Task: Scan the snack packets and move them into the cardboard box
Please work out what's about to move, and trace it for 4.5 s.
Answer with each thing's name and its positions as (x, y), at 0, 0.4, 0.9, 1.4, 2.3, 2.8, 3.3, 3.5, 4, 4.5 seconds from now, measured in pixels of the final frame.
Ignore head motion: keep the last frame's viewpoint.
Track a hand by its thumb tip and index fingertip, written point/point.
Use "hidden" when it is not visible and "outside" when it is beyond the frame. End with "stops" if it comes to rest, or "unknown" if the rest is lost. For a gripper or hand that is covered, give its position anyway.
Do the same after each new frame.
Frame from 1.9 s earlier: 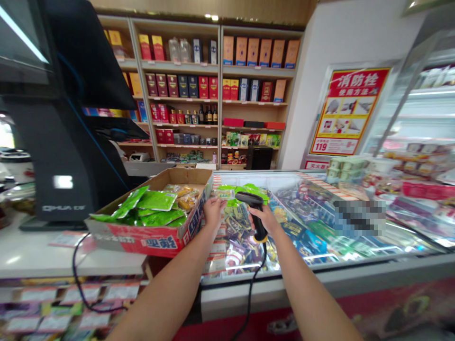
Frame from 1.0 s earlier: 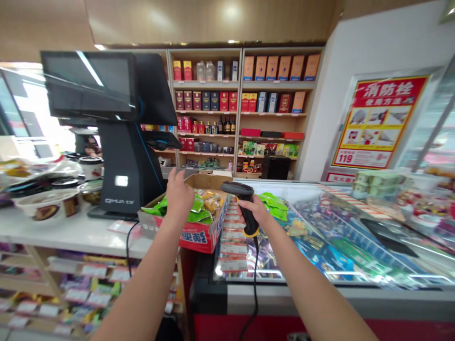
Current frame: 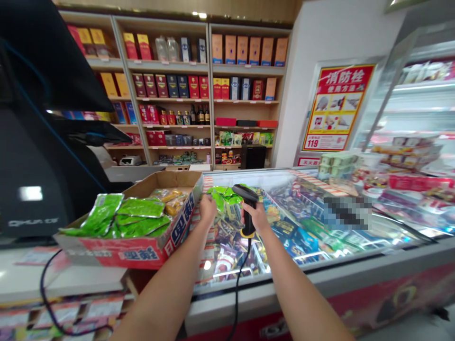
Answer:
black and yellow barcode scanner: (248, 207) (247, 207) (247, 209) (242, 206) (253, 200) (246, 198) (242, 196) (240, 205) (250, 207) (253, 216)
green snack packet: (217, 197) (221, 196) (221, 197) (212, 190) (125, 210) stops
left hand: (213, 201)/(212, 201) (208, 195)/(206, 196) (209, 194)/(209, 195) (201, 180)/(203, 178) (225, 196)/(221, 193) (228, 191)/(223, 188) (228, 201)/(228, 200) (226, 210)/(225, 210) (206, 221)/(211, 218) (210, 230)/(215, 222)
right hand: (241, 203)/(243, 208) (240, 205)/(243, 213) (239, 207)/(242, 214) (235, 205)/(234, 205) (248, 196)/(248, 197) unknown

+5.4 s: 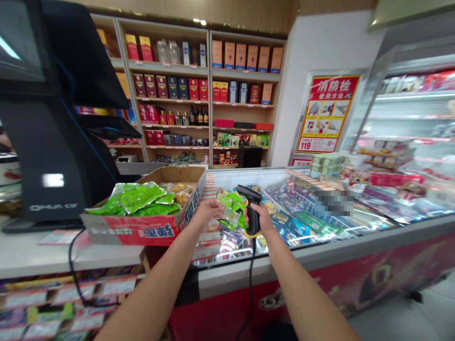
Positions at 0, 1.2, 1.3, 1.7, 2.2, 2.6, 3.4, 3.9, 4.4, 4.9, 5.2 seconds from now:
black and yellow barcode scanner: (252, 207) (251, 206) (249, 207) (222, 194) (233, 186) (249, 191) (248, 193) (249, 195) (255, 203) (251, 203) (234, 189)
small clear snack packet: hidden (221, 192) (224, 195) (176, 173) hidden hidden hidden hidden hidden hidden hidden
green snack packet: hidden hidden hidden hidden hidden hidden (228, 207) (225, 206) (223, 199) (222, 197) (204, 177)
right hand: (250, 204)/(247, 205) (248, 202)/(246, 206) (247, 202)/(244, 206) (217, 192)/(217, 197) (226, 181)/(228, 184) (245, 187)/(246, 190) (243, 190)/(243, 191) (242, 192)/(243, 195) (244, 201)/(251, 206) (241, 201)/(247, 207) (223, 187)/(227, 193)

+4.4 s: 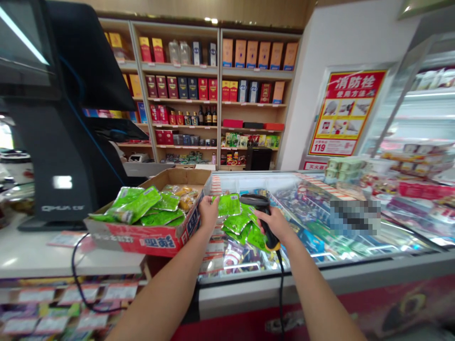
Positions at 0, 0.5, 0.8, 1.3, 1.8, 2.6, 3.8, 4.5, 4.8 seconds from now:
black and yellow barcode scanner: (264, 215) (259, 214) (240, 200) (221, 195) (266, 205) (261, 210) (214, 196) (259, 204) (259, 204)
green snack packet: (228, 205) (227, 203) (209, 183) (171, 165) (172, 197) (172, 197) hidden hidden hidden
green snack packet: hidden hidden hidden hidden hidden (226, 199) (164, 198) stops
green snack packet: hidden hidden hidden hidden hidden hidden hidden (235, 214) (230, 205)
left hand: (218, 197)/(215, 202) (218, 197)/(215, 202) (196, 179)/(195, 181) (169, 176)/(172, 164) unknown
right hand: (252, 211)/(258, 217) (248, 211)/(254, 219) (229, 198)/(233, 203) (212, 192)/(217, 197) (261, 201)/(261, 204) (254, 209)/(255, 212) (205, 197)/(209, 201) (253, 200)/(254, 202) (252, 202)/(253, 205)

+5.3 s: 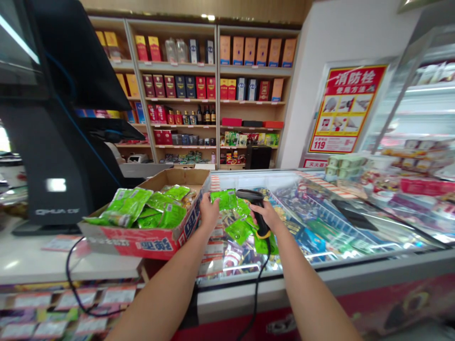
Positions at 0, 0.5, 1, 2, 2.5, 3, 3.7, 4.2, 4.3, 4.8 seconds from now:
black and yellow barcode scanner: (257, 208) (257, 209) (236, 193) (260, 205) (261, 204) (258, 208) (258, 208) (230, 198) (219, 200) (251, 201)
green snack packet: (223, 200) (225, 199) (196, 178) (174, 199) (174, 199) (174, 199) (174, 199) hidden hidden hidden
green snack packet: (242, 208) (242, 208) (242, 208) (242, 207) (234, 202) (225, 195) (228, 195) (183, 182) (170, 185) (160, 207)
left hand: (218, 199)/(215, 196) (219, 200)/(217, 197) (189, 179)/(185, 174) (241, 206)/(236, 199) (231, 199)/(227, 199) (218, 198)/(215, 197) (221, 199)/(220, 195) (175, 184)/(171, 176) (158, 188)/(154, 178) (222, 197)/(223, 191)
right hand: (249, 207)/(252, 208) (249, 206)/(252, 208) (227, 193)/(229, 195) (255, 200)/(256, 203) (254, 200)/(256, 203) (250, 205)/(252, 209) (250, 205)/(251, 208) (222, 199)/(222, 201) (211, 202)/(213, 205) (243, 198)/(243, 200)

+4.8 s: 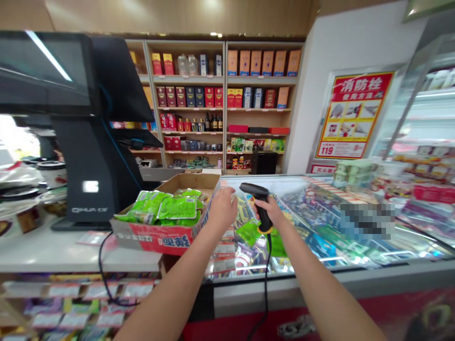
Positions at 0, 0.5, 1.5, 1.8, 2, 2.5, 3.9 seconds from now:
black and yellow barcode scanner: (261, 204) (276, 209) (273, 213) (274, 213) (271, 211) (226, 200) (274, 213)
green snack packet: (249, 233) (250, 227) (237, 201) (237, 201) (238, 199) (183, 187) (179, 214)
green snack packet: hidden (265, 224) (265, 224) (265, 224) (265, 224) hidden (239, 206)
left hand: (234, 199)/(234, 193) (243, 237)/(239, 223) (231, 202)/(230, 200) (231, 203)/(231, 201) (232, 200)/(232, 198) (175, 191)/(168, 181) (226, 203)/(226, 203)
right hand: (253, 201)/(253, 202) (271, 204)/(270, 206) (266, 210)/(268, 214) (267, 210)/(268, 212) (265, 209)/(264, 210) (218, 200)/(221, 204) (267, 209)/(267, 211)

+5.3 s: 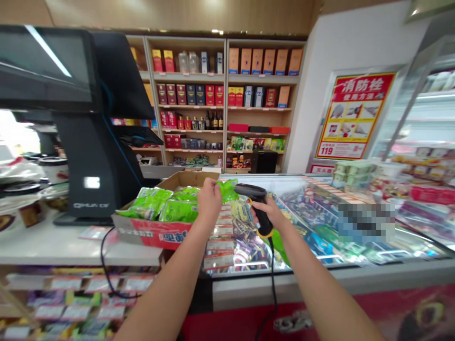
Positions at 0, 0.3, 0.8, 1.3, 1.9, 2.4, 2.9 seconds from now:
black and yellow barcode scanner: (258, 205) (227, 202) (264, 207) (284, 213) (273, 222) stops
green snack packet: (227, 190) (178, 205) stops
green snack packet: (280, 246) (280, 246) (280, 246) (283, 244) (250, 198) stops
left hand: (216, 186)/(217, 185) (171, 185)/(169, 173) (234, 206)/(236, 204) (265, 237)/(262, 233) (242, 202)/(240, 198) stops
right hand: (251, 204)/(251, 206) (219, 203)/(222, 207) (256, 203)/(255, 205) (279, 208)/(278, 210) (266, 220)/(266, 222) (267, 218)/(268, 222) (268, 216)/(267, 219)

